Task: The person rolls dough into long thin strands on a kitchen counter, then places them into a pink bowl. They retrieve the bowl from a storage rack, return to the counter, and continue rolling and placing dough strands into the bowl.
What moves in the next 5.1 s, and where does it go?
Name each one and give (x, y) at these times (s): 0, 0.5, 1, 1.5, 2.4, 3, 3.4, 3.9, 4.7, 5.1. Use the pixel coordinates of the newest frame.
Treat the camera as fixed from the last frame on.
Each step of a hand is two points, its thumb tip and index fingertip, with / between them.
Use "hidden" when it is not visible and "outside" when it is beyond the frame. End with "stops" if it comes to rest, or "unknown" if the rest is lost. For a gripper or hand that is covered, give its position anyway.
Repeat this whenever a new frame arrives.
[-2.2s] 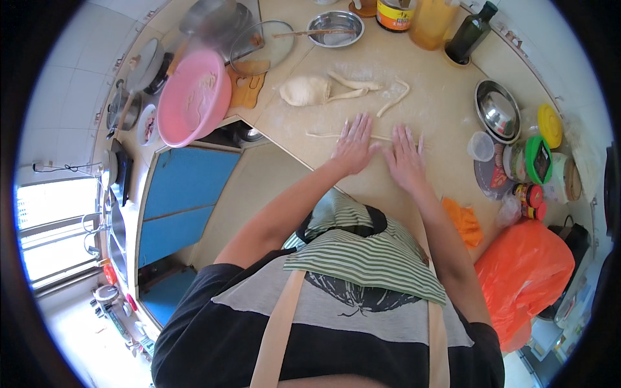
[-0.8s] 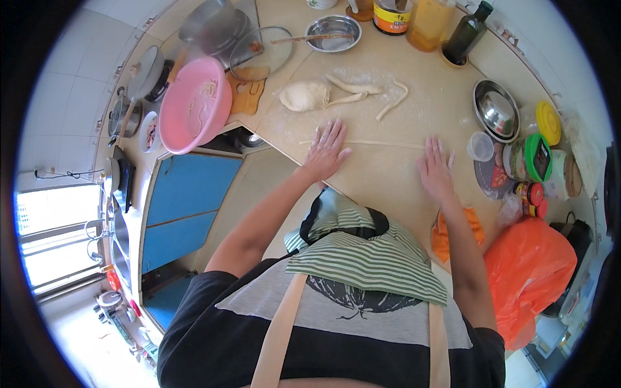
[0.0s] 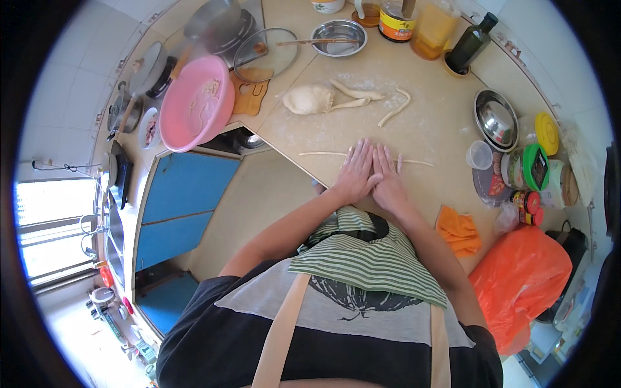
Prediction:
long thin dough strand: (369, 156) (370, 161) (370, 156) (372, 153) (370, 152) (356, 147) (360, 150) (354, 154) (368, 160) (374, 151)
left hand: (379, 178)/(369, 149) (375, 180)/(367, 149) (369, 169)/(360, 138) (354, 167)/(348, 138) (335, 160)/(324, 132) unknown
right hand: (374, 180)/(380, 154) (375, 180)/(380, 156) (381, 174)/(389, 149) (392, 172)/(398, 148) (378, 172)/(388, 146) (366, 170)/(374, 145) (370, 169)/(378, 144) (386, 188)/(395, 163) (374, 178)/(384, 152) (403, 168)/(417, 147)

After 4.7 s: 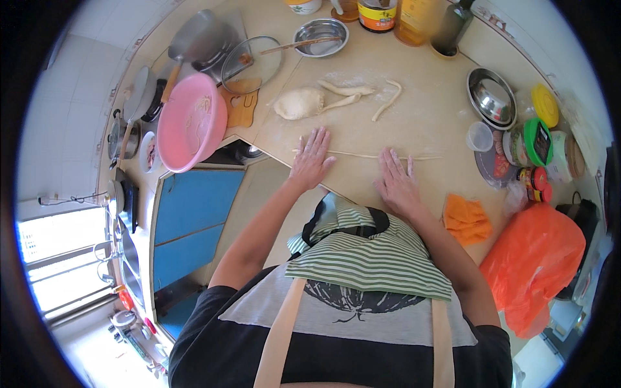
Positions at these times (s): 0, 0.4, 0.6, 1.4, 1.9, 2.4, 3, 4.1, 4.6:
left hand: (335, 157)/(326, 132) (351, 156)/(341, 128) (390, 169)/(391, 138) (363, 163)/(360, 137) (369, 172)/(371, 143) (363, 164)/(364, 134) (327, 163)/(326, 135) (368, 172)/(369, 142) (318, 156)/(318, 147)
right hand: (375, 173)/(382, 146) (403, 160)/(415, 136) (414, 172)/(424, 149) (398, 172)/(407, 147) (380, 170)/(388, 144) (390, 166)/(398, 140) (415, 176)/(425, 153) (368, 166)/(373, 138) (368, 172)/(374, 145)

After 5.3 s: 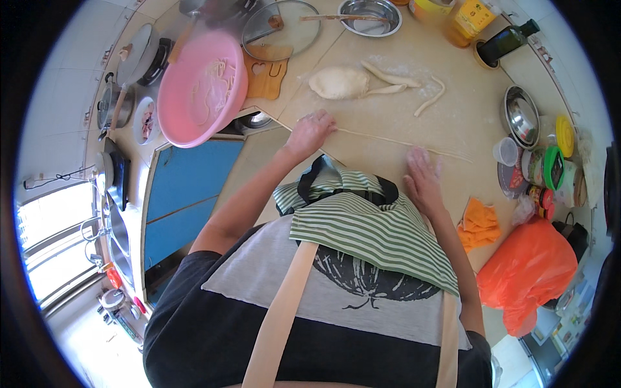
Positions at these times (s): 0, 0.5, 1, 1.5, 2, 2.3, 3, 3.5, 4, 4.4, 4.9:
long thin dough strand: (388, 142) (406, 143) (418, 147) (405, 142) (415, 145) (412, 148) (412, 151) (410, 146) (409, 150) (413, 151) (414, 158)
short thin dough strand: hidden hidden (349, 129) (354, 121) (366, 124) stops
left hand: (335, 129)/(332, 123) (402, 147)/(403, 139) (401, 132)/(400, 123) (391, 113)/(393, 108) (399, 161)/(406, 129) (395, 163)/(400, 130) (380, 164)/(388, 131) (376, 156)/(382, 124) (379, 157)/(384, 126) (400, 174)/(413, 150) (396, 175)/(406, 155)
right hand: (408, 175)/(411, 151) (412, 148)/(415, 143) (414, 153)/(414, 152) (411, 149)/(412, 130) (421, 163)/(432, 141) (426, 170)/(432, 147) (433, 177)/(442, 155) (439, 171)/(451, 150) (437, 179)/(448, 156) (413, 175)/(419, 151) (418, 185)/(424, 164)

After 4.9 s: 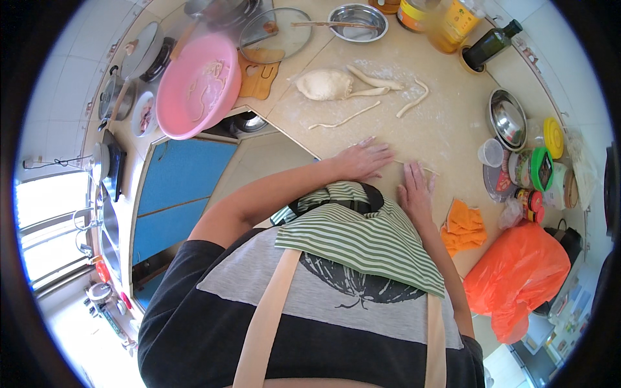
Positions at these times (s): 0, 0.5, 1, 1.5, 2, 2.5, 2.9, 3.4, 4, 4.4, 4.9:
long thin dough strand: (398, 161) (395, 158) (401, 156) (382, 109) (232, 68) (208, 86) stops
short thin dough strand: (346, 119) (346, 119) (346, 119) (346, 119) (346, 119) (346, 119) (346, 119) (345, 120) (359, 134) (240, 90) (184, 96)
left hand: (379, 176)/(390, 156) (390, 162)/(389, 155) (398, 152)/(394, 155) (382, 115)/(378, 115) (218, 72)/(226, 72) (203, 86)/(201, 82) (221, 71)/(228, 68) (338, 133)/(332, 125) (334, 122)/(335, 126) (211, 91)/(216, 91) (186, 99)/(187, 95)
right hand: (401, 187)/(407, 166) (397, 163)/(400, 157) (403, 156)/(403, 162) (406, 95)/(389, 88) (386, 52)/(361, 35) (421, 129)/(411, 118) (394, 135)/(392, 132) (375, 119)/(373, 114) (394, 139)/(392, 142) (298, 88)/(295, 89) (291, 86)/(289, 82)

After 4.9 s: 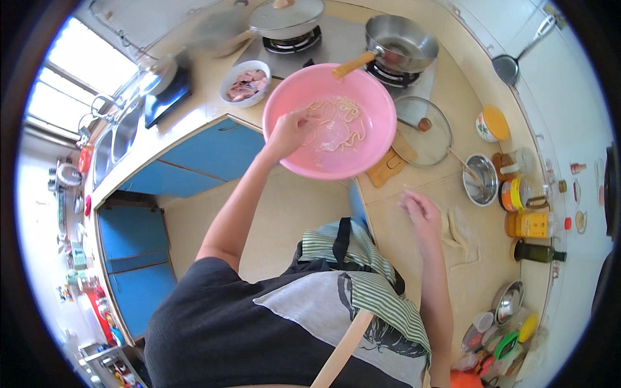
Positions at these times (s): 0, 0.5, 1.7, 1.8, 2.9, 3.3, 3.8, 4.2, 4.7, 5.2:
short thin dough strand: (316, 121) (342, 121) hidden hidden hidden hidden hidden hidden hidden hidden
thicker dough strip: (471, 261) (471, 261) (435, 283) (434, 285) (435, 281) (435, 279) (434, 279) (430, 274) (426, 283) (416, 278)
left hand: (315, 126)/(316, 119) (423, 261)/(421, 259) (429, 293)/(443, 275) (426, 295)/(441, 277) (415, 273)/(425, 250) (409, 268)/(419, 245) (407, 260)/(416, 236) unknown
right hand: (412, 203)/(410, 194) (456, 275)/(455, 277) (426, 291)/(443, 277) (424, 293)/(440, 278) (435, 296)/(450, 285) (437, 298)/(454, 287) (440, 300)/(456, 290) (441, 303)/(457, 293) (435, 312)/(452, 303) (389, 275)/(406, 256)

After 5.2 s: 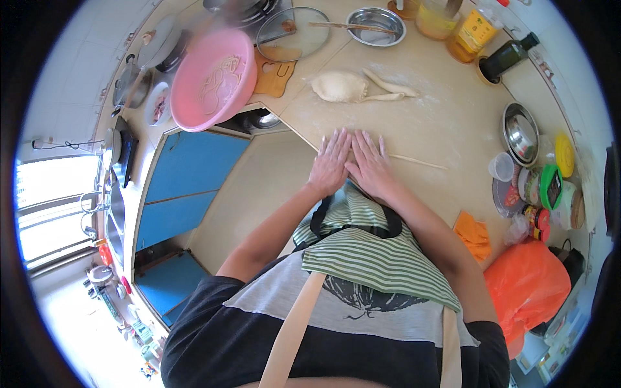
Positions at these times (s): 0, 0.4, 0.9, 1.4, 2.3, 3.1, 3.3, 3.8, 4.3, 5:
thicker dough strip: (374, 153) (369, 150) (370, 155) (383, 148) (394, 157) (387, 148) (389, 139) (395, 149) (402, 147) (408, 145)
left hand: (349, 163)/(348, 137) (347, 147)/(341, 120) (342, 150)/(336, 121) unknown
right hand: (348, 168)/(355, 140) (356, 158)/(365, 131) unknown

